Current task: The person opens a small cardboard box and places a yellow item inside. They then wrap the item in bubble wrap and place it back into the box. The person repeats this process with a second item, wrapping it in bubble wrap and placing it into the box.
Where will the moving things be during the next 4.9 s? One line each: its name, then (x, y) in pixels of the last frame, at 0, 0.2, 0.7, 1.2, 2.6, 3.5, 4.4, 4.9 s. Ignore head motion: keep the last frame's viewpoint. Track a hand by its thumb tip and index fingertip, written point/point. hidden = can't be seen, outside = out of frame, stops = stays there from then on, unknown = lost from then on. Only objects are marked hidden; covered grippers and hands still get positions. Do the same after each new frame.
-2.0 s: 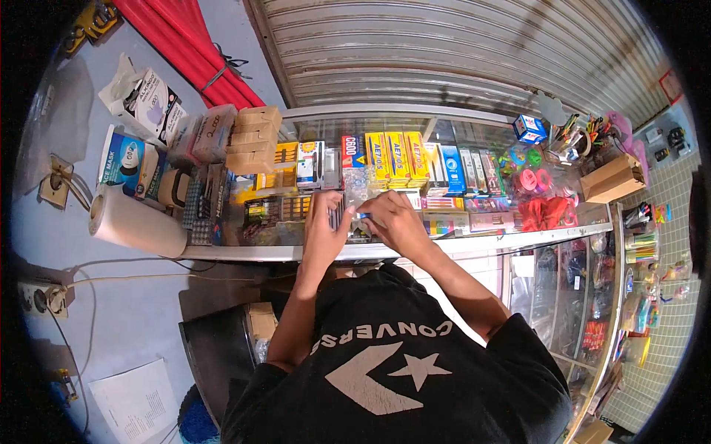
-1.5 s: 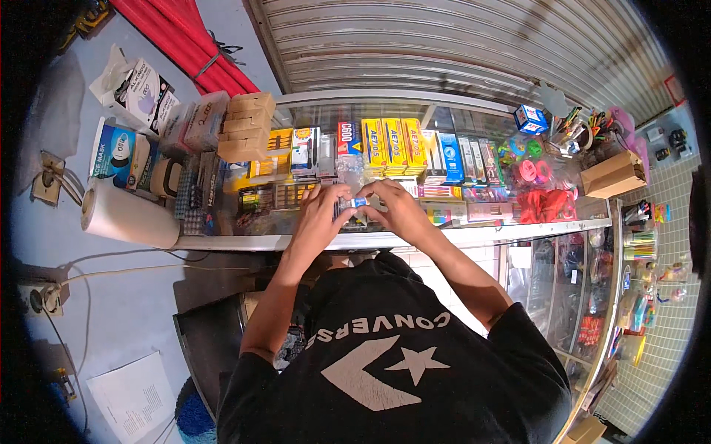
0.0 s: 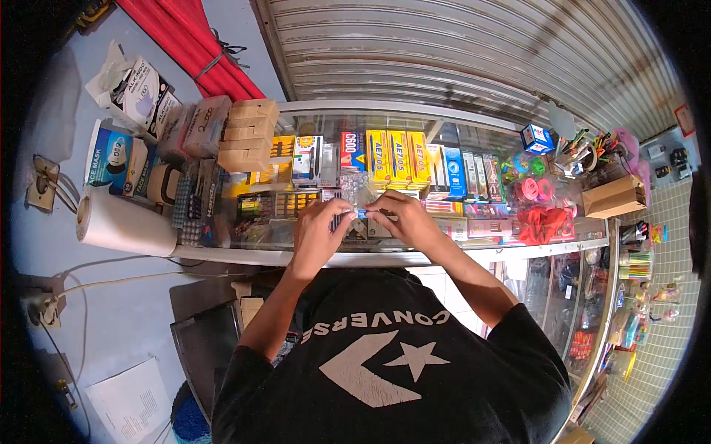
small blue and white item: (360, 212) (360, 213) (360, 212) (357, 203) (356, 194) (357, 199) (360, 193) (365, 186)
left hand: (353, 218)/(346, 208) (352, 213)/(337, 202) (355, 219)/(353, 205) (349, 209)/(348, 197) (352, 201)/(344, 192) (352, 201)/(338, 193) (357, 200)/(351, 194) (357, 200)/(351, 193)
right hand: (372, 218)/(370, 209) (370, 216)/(370, 206) (369, 217)/(371, 204) (366, 205)/(366, 197) (366, 203)/(361, 190) (365, 200)/(365, 192) (370, 195)/(371, 185) (366, 195)/(366, 192)

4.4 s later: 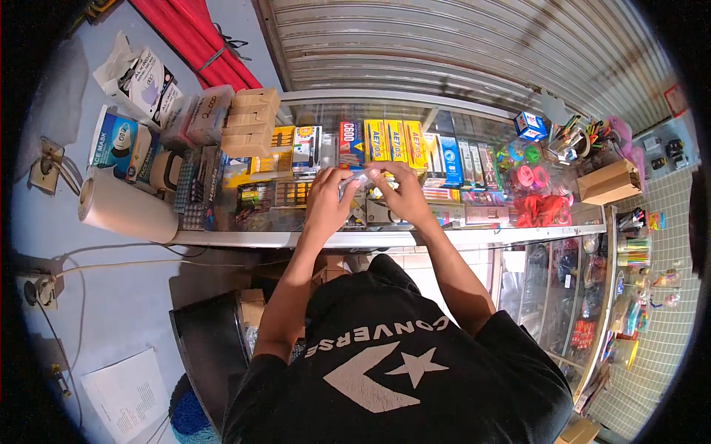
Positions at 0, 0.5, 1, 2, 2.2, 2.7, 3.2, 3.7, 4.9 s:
small clear bubble wrap sheet: (359, 178) (364, 171) (376, 182) (394, 211) (396, 216) (397, 210) (397, 210) (399, 209) (410, 217)
small blue and white item: (359, 178) (364, 171) (376, 182) (394, 211) (396, 216) (397, 210) (397, 210) (399, 209) (409, 217)
left hand: (357, 183)/(350, 178) (357, 184)/(351, 177) (361, 198)/(358, 176) (399, 222)/(388, 203) (400, 224)/(390, 208) (400, 220)/(386, 203) (401, 219)/(387, 201) (399, 221)/(390, 197) (400, 223)/(397, 206)
right hand: (369, 179)/(370, 170) (365, 178)/(365, 176) (381, 171)/(374, 170) (399, 217)/(393, 209) (404, 221)/(399, 214) (399, 212)/(397, 211) (399, 213)/(394, 201) (403, 212)/(399, 202) (412, 224)/(408, 213)

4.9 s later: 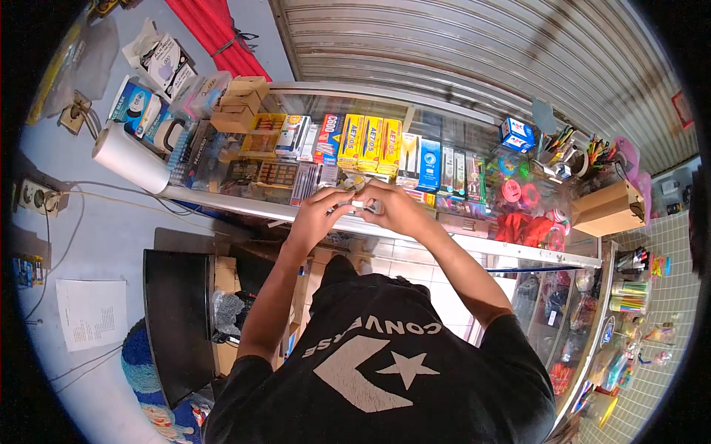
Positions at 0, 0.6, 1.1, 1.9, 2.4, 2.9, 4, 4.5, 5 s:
small clear bubble wrap sheet: (361, 205) (354, 207) (354, 205) (356, 207) (326, 202) hidden hidden hidden hidden
small blue and white item: (360, 205) (354, 207) (356, 205) (358, 206) (327, 203) hidden hidden hidden hidden
left hand: (351, 210)/(351, 193) (349, 215)/(351, 199) (358, 213)/(349, 191) (358, 213)/(351, 204) (331, 240)/(323, 235) (278, 285)/(279, 289) (256, 278)/(238, 273) (246, 284)/(239, 282) (241, 300)/(239, 300)
right hand: (362, 213)/(359, 201) (364, 220)/(360, 211) (364, 213)/(361, 199) (369, 207)/(368, 184) (381, 228)/(387, 222) (290, 252)/(297, 264) (277, 279)/(281, 281) (286, 282)/(291, 284) (255, 305)/(241, 253)

